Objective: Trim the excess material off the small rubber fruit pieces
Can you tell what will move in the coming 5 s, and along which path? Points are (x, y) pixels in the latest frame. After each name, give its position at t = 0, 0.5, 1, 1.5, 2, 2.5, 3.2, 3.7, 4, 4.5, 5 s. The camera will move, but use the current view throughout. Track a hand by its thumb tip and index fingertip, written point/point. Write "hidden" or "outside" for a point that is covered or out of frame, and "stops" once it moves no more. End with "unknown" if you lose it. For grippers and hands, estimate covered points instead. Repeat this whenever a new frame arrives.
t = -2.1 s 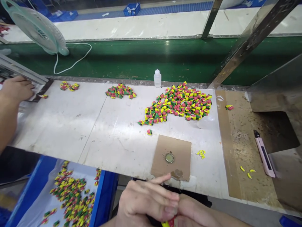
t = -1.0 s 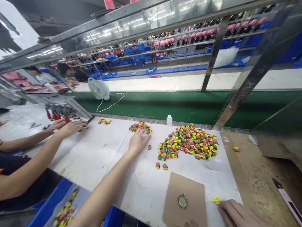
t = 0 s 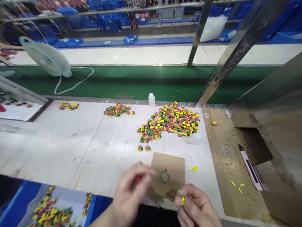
red, green and yellow rubber fruit piece: (138, 179) (146, 216) (145, 203) (144, 196) (133, 191) (123, 181) (141, 194) (152, 217) (153, 220) (154, 217) (155, 218)
tiny yellow rubber banana: hidden (171, 223) (177, 201) (181, 188) (165, 179) (165, 179) (171, 197) (159, 218) (157, 221) (157, 219) (159, 217)
left hand: (145, 167)/(149, 167) (168, 225)/(176, 217) outside/(170, 221) (151, 199)/(155, 187) (141, 199)/(137, 189) (121, 179)/(126, 174) (147, 203)/(141, 190) outside/(150, 208) outside/(151, 211) outside/(155, 209) outside/(157, 209)

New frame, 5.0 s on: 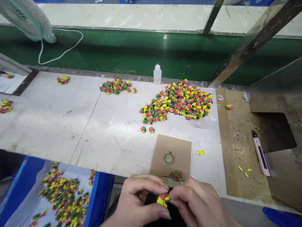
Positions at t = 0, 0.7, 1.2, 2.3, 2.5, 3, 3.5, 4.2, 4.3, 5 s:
red, green and yellow rubber fruit piece: (163, 200) (162, 200) (163, 200) (175, 223) (182, 224) (176, 208) (174, 207) (182, 221) (182, 217) (143, 133)
tiny yellow rubber banana: (168, 199) (170, 199) (167, 204) (181, 226) outside hidden hidden hidden hidden hidden
left hand: (175, 221)/(167, 193) (164, 219)/(159, 184) (171, 219)/(164, 193) outside/(178, 210) outside/(196, 212) (186, 223)/(191, 207) (178, 220)/(188, 197) outside/(197, 212) outside/(198, 216) (141, 135)/(139, 128)
right hand: (179, 197)/(173, 204) (183, 198)/(175, 204) (179, 201)/(170, 206) (198, 224)/(185, 216) (190, 221)/outside (182, 202)/(158, 213) (182, 203)/(168, 213) (190, 213)/outside (188, 216)/outside (210, 158)/(202, 152)

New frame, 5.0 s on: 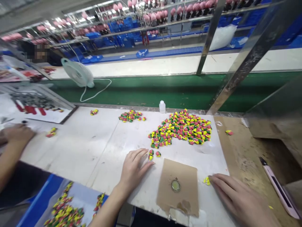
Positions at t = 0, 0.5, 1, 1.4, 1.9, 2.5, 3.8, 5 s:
red, green and yellow rubber fruit piece: (143, 119) (143, 119) hidden hidden hidden hidden hidden (156, 220)
tiny yellow rubber banana: hidden hidden (206, 212) (195, 219) outside outside (175, 183) hidden
left hand: (148, 159)/(147, 152) (146, 121)/(145, 116) (138, 130)/(141, 132) (176, 216)/(185, 212) outside outside (145, 190)/(153, 183) outside/(151, 207)

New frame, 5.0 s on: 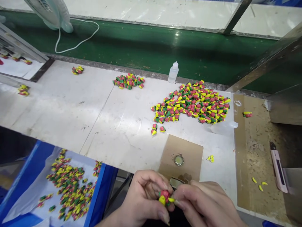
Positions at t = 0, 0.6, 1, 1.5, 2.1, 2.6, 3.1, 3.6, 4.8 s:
red, green and yellow rubber fruit piece: (165, 198) (168, 202) (168, 201) (169, 201) (172, 202) (173, 203) (179, 209) (184, 221) (193, 223)
left hand: outside/(161, 187) outside/(167, 194) outside/(168, 193) (179, 225)/(172, 196) outside/(174, 191) outside/(175, 190) outside/(179, 193) outside/(186, 201) outside/(197, 212)

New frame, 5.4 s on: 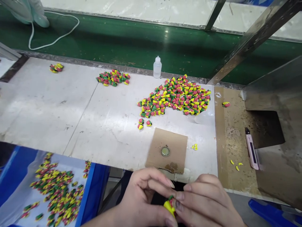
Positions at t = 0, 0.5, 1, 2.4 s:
red, green and yellow rubber fruit piece: (170, 206) (173, 203) (175, 210) (175, 205)
left hand: outside/(168, 185) outside/(186, 193) outside/(196, 210) outside/(192, 197)
right hand: (184, 216)/(170, 210) (189, 205)/(174, 197) (163, 211)/(149, 203) (181, 226)/(152, 210)

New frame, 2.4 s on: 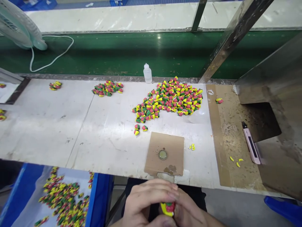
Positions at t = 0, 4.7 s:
red, green and yellow rubber fruit piece: (168, 209) (139, 129)
left hand: outside/(180, 200) (156, 185)/(157, 181)
right hand: outside/(149, 216) (158, 174)/(157, 184)

